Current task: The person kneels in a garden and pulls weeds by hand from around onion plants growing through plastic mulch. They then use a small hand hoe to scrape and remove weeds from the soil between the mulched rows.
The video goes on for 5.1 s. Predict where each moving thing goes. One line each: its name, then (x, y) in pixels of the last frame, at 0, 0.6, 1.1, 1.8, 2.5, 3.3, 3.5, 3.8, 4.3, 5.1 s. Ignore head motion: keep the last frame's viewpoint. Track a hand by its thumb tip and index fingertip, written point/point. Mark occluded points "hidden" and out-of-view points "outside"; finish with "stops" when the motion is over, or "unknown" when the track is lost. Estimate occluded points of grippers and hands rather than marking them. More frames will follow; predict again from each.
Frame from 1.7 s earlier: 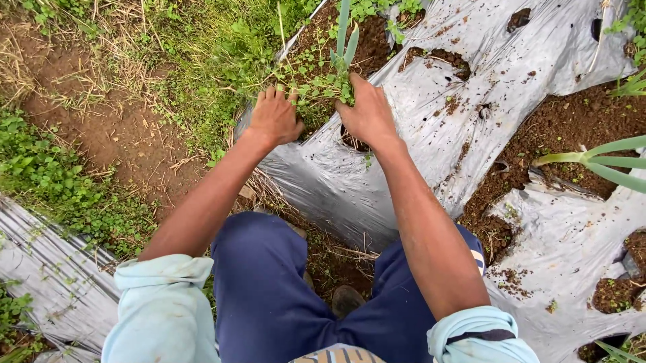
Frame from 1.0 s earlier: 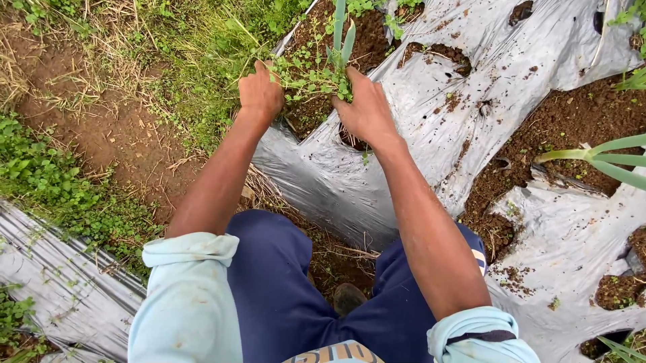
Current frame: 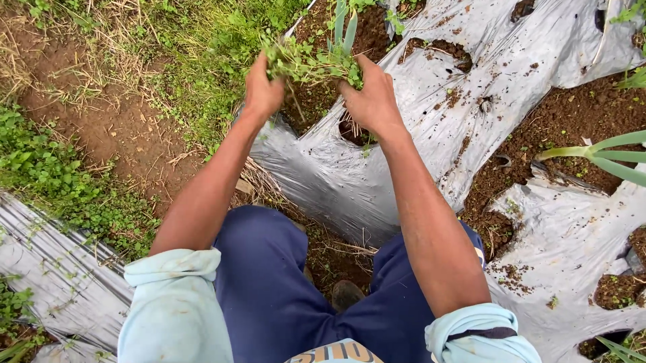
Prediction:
bunch of small-leaved weeds: (313, 65) (334, 51) (327, 53) (334, 59) (324, 57) (324, 58) (328, 60) (327, 60) (347, 68) (315, 117)
left hand: (274, 81)/(277, 55) (291, 51)/(293, 34) (263, 92)/(271, 52) (309, 87)/(319, 76) (282, 111)/(282, 80) (268, 108)/(291, 88) (277, 119)/(308, 86) (302, 99)/(315, 84) (304, 101)/(318, 68) (289, 120)/(296, 88)
right hand: (340, 82)/(350, 56) (357, 64)/(382, 34) (365, 62)/(388, 28) (360, 63)/(382, 32) (352, 72)/(373, 40) (349, 69)/(362, 42) (353, 66)/(360, 43) (351, 68)/(372, 38) (377, 85)/(384, 74) (359, 127)/(356, 118)

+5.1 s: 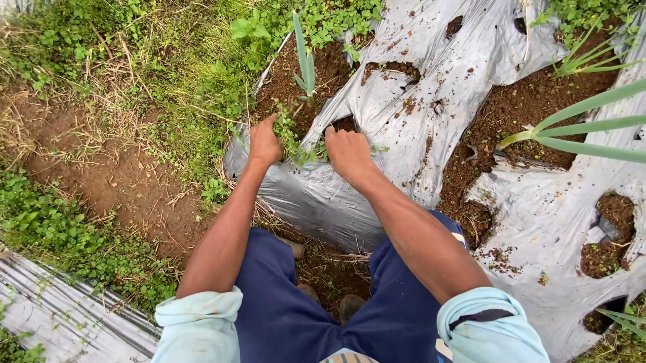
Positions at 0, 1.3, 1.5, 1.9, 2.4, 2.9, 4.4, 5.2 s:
bunch of small-leaved weeds: (298, 143) (281, 119) (277, 128) (254, 147) (263, 150) (278, 136) (282, 126) (305, 103)
left hand: (274, 149)/(277, 121) (279, 136)/(256, 121) (266, 142)/(247, 127) (248, 161)/(248, 145) (252, 171)/(234, 145) (255, 165)/(241, 135) (278, 129)/(276, 128) (278, 123)/(278, 113)
right hand: (338, 146)/(334, 139) (292, 142)/(309, 108) (287, 133)/(305, 107) (270, 162)/(267, 129) (263, 153)/(279, 124) (281, 134)/(306, 109) (288, 146)/(292, 109) (311, 106)/(328, 80)

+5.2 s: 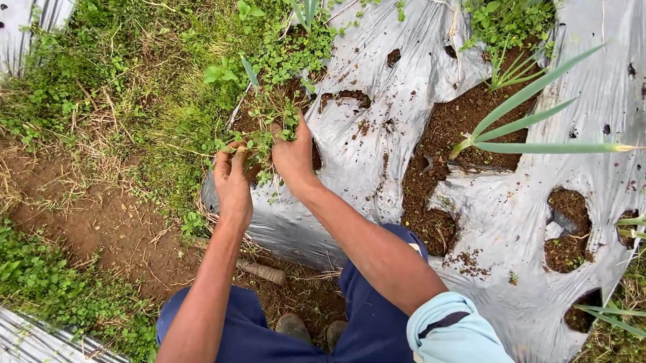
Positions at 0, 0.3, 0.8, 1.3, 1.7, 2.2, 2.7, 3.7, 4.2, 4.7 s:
bunch of small-leaved weeds: (264, 129) (266, 131) (262, 137) (234, 150) (210, 182) (217, 179) (223, 158) outside outside outside
left hand: (242, 149)/(243, 140) (238, 149)/(241, 144) (230, 151)/(232, 146) (247, 159)/(234, 137) (234, 187)/(220, 159) (242, 198)/(219, 162) (249, 167)/(242, 148) outside (590, 282)/(623, 263) (578, 278)/(617, 261)
right hand: (268, 131)/(283, 108) (269, 124)/(293, 108) (280, 125)/(304, 110) (255, 161)/(266, 119) (237, 157)/(235, 148) (252, 170)/(253, 150) (243, 162)/(256, 131) outside outside outside

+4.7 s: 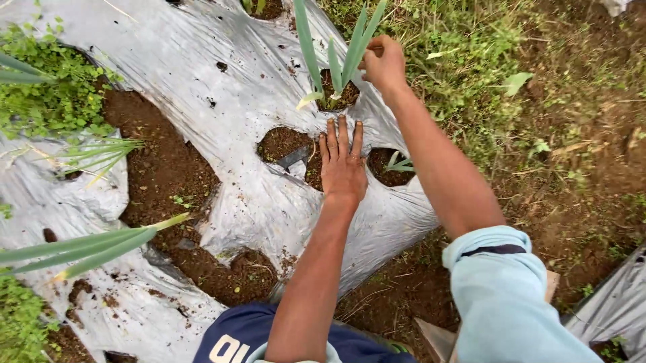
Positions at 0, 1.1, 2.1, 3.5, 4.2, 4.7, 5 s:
yellowed onion leaf: (309, 99) (309, 99) (314, 124) (391, 82) (391, 82) hidden hidden
left hand: (366, 159)/(361, 124) (371, 173)/(357, 138) (371, 172)/(357, 139) (237, 250)/(243, 245) (150, 304)/(151, 298) outside outside
right hand: (372, 60)/(370, 50) (320, 108)/(329, 95) (333, 106)/(329, 102) (212, 203)/(204, 201) (204, 205)/(203, 199) (203, 209)/(194, 208) (184, 324)/(167, 329)

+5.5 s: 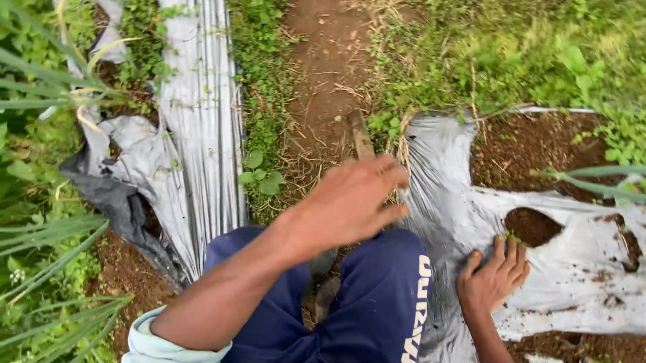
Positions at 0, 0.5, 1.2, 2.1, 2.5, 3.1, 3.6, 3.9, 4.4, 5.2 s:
small hand hoe with wooden handle: (362, 146) (362, 146) (362, 146) (366, 166) (366, 158) (291, 241) (284, 219) (286, 222) (285, 192) (287, 233)
left hand: (405, 210)/(398, 192) (291, 290)/(282, 272) (197, 298)/(193, 282) (253, 189)/(257, 182) (249, 212)/(252, 193) (250, 201)/(252, 200) (243, 195)/(244, 194) (240, 196)/(242, 195) (238, 190)/(240, 188) (234, 182)/(233, 182)
right hand: (479, 248)/(499, 235) (463, 258)/(486, 243) (471, 261)/(489, 252) (346, 215)/(359, 200) (349, 204)/(358, 193) (295, 272)/(301, 265) (274, 244)/(286, 235) (275, 242)/(286, 234) (275, 214)/(281, 208) (287, 261)/(296, 253)

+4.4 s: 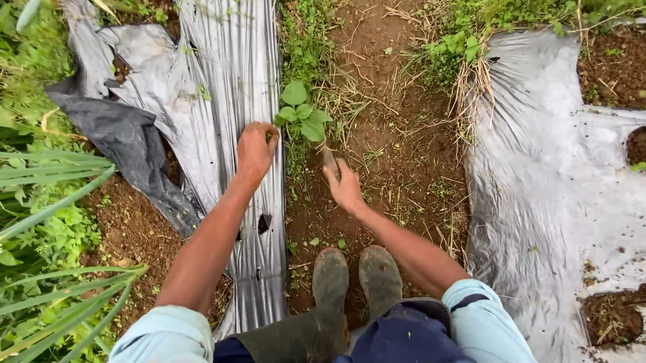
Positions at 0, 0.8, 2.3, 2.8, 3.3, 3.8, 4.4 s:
small hand hoe with wooden handle: (325, 149) (327, 198) (375, 99) stops
broad-leaved weed clump: (301, 112) (301, 112) (328, 114) (352, 99) (338, 117) (336, 142) (317, 170)
left hand: (274, 142)/(276, 140) (271, 132)/(270, 132) (326, 141)/(321, 134) (355, 119)/(341, 68) (327, 120)/(318, 92) (307, 142)/(314, 131) (300, 149)/(299, 145)
right hand: (324, 168)/(328, 164) (336, 227)/(342, 219) (377, 137)/(385, 125) stops

